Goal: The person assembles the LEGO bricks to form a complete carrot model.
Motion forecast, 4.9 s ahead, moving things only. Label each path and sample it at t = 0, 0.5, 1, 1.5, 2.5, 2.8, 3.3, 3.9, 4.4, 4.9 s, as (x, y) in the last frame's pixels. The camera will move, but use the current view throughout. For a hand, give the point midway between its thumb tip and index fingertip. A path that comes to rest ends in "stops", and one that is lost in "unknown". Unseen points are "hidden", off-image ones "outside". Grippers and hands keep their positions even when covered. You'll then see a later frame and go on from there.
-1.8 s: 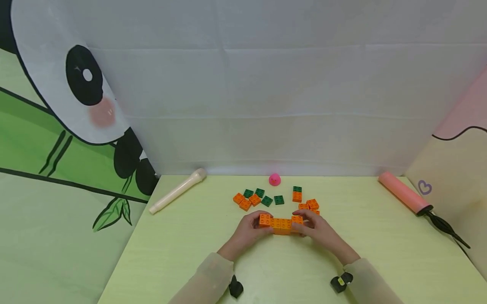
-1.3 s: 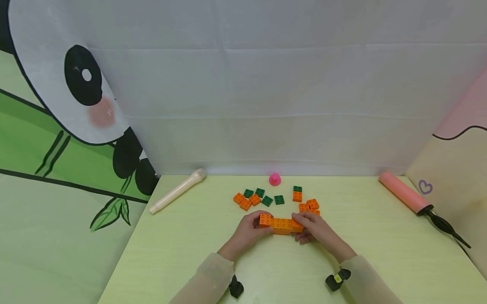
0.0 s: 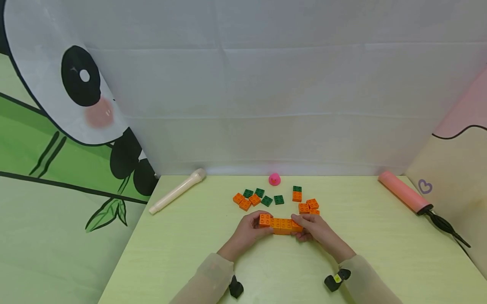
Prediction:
orange square LEGO brick: (314, 212) (314, 212) (313, 215) (314, 214) (308, 209) (296, 209) (277, 219) stops
right hand: (284, 218) (286, 219) (304, 209) (306, 215) (302, 212) (289, 210) (270, 220) (268, 222) stops

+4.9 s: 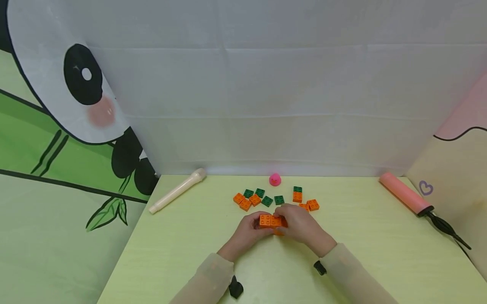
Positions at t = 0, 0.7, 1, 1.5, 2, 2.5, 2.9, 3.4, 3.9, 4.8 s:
orange square LEGO brick: (313, 204) (313, 204) (313, 204) (313, 204) (313, 205) (314, 206) (317, 207) (305, 205) (292, 214) (288, 220)
right hand: (267, 224) (268, 225) (268, 223) (295, 200) (304, 204) (306, 207) (306, 207) (294, 205) (282, 215) (279, 220)

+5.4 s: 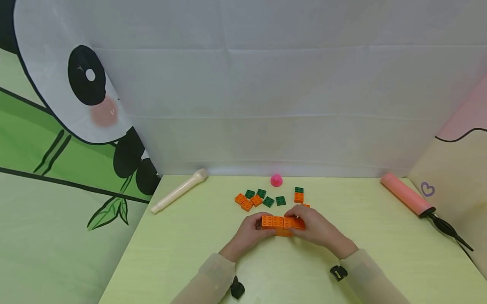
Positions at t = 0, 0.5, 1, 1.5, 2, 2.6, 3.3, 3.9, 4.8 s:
orange square LEGO brick: (305, 210) (305, 210) (305, 210) (305, 210) (305, 210) (305, 210) (305, 209) (305, 209) (279, 214)
right hand: (281, 224) (281, 224) (280, 224) (279, 225) (279, 225) (282, 209) (295, 208) (296, 209) (270, 216)

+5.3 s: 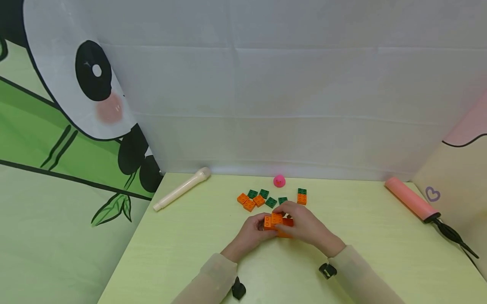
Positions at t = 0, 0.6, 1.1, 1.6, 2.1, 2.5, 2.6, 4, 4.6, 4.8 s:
right hand: (268, 220) (266, 221) (267, 221) (267, 221) (267, 223) (268, 223) (268, 222) (295, 201) stops

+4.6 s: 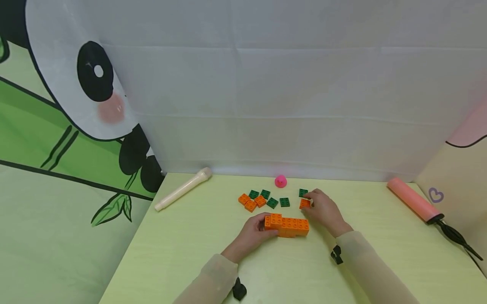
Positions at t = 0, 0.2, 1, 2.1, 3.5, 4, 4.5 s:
orange square LEGO brick: (305, 203) (305, 204) (298, 206) (288, 220) (288, 219) hidden hidden
right hand: (296, 204) (296, 206) (288, 207) (278, 221) (278, 221) (287, 224) (287, 225)

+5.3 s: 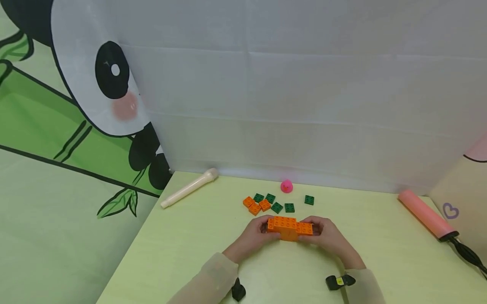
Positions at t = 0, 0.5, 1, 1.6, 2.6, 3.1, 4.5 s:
orange square LEGO brick: (265, 205) (265, 205) (265, 205) (266, 205) (286, 203) (301, 222) (300, 227)
left hand: (274, 226) (270, 225) (254, 207) (259, 204) (281, 203) (294, 222) (293, 228)

